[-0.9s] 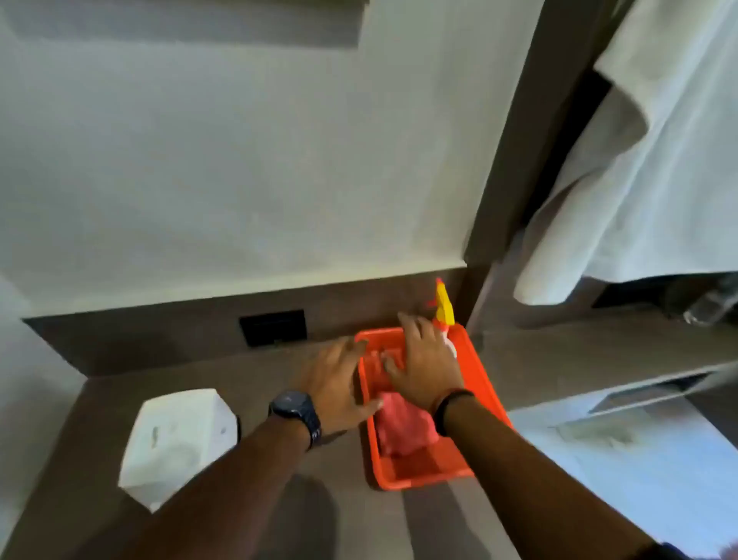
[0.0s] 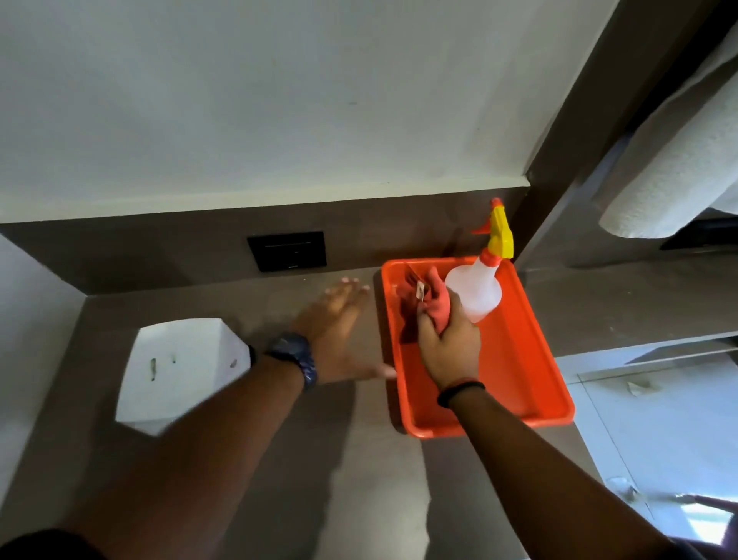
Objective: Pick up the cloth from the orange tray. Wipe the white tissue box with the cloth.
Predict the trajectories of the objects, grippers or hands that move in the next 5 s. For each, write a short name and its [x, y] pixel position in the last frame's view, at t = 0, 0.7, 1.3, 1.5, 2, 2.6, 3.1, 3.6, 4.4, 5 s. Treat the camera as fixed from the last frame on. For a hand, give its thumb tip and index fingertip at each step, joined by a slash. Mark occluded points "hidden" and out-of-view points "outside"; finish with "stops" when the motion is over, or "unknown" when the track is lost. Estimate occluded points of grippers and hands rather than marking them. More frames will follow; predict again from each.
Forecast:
red-orange cloth: [428, 299] [210, 365] [213, 356] [222, 374] [220, 370] [219, 367] [260, 355] [171, 344] [192, 362] [234, 358]
white tissue box: [181, 372] [177, 391] [179, 387] [178, 389] [179, 390] [179, 391] [216, 384] [194, 419] [196, 387] [205, 375]
left hand: [395, 372]/[365, 281] [179, 443]/[191, 313] [180, 442]/[194, 324] [180, 443]/[195, 325] [182, 442]/[196, 323] [185, 439]/[197, 320] [228, 420]/[226, 305] [201, 419]/[164, 303] [205, 419]/[187, 324] [231, 400]/[151, 346]
right hand: [426, 311]/[437, 276] [223, 338]/[223, 322] [214, 348]/[222, 319] [221, 370]/[232, 340] [222, 358]/[229, 329] [215, 357]/[214, 330] [276, 339]/[289, 308] [147, 371]/[165, 329] [207, 382]/[203, 341] [254, 339]/[244, 317]

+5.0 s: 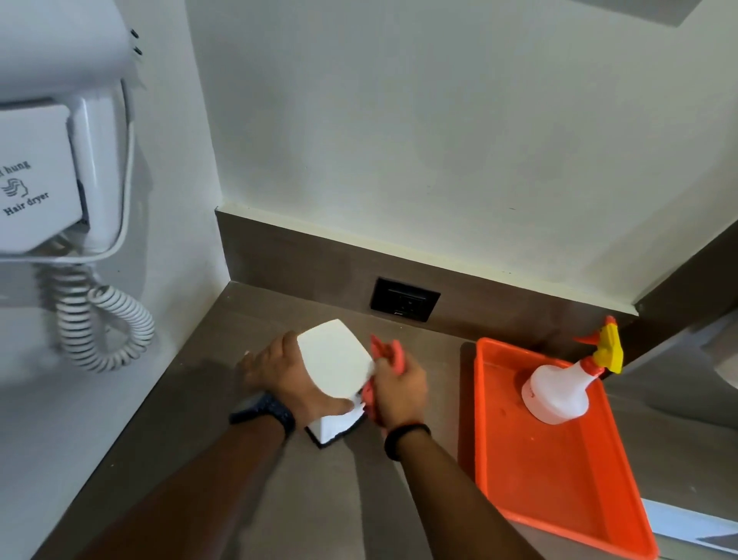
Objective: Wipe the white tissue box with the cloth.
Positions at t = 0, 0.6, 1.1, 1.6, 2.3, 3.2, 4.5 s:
red-orange cloth: [384, 369] [423, 384] [377, 387] [332, 408] [337, 391] [342, 387] [508, 432]
white tissue box: [333, 376] [335, 378] [320, 382] [315, 379] [313, 379] [311, 381] [306, 374]
left hand: [355, 405]/[296, 338] [339, 398]/[329, 326] [302, 431]/[334, 313] [315, 416]/[335, 327] [319, 413]/[337, 325] [312, 417]/[335, 325] [505, 486]/[497, 380]
right hand: [380, 361]/[379, 341] [437, 364]/[452, 358] [378, 369]/[381, 354] [332, 385]/[338, 373] [344, 363]/[336, 355] [352, 357]/[355, 358] [503, 419]/[505, 413]

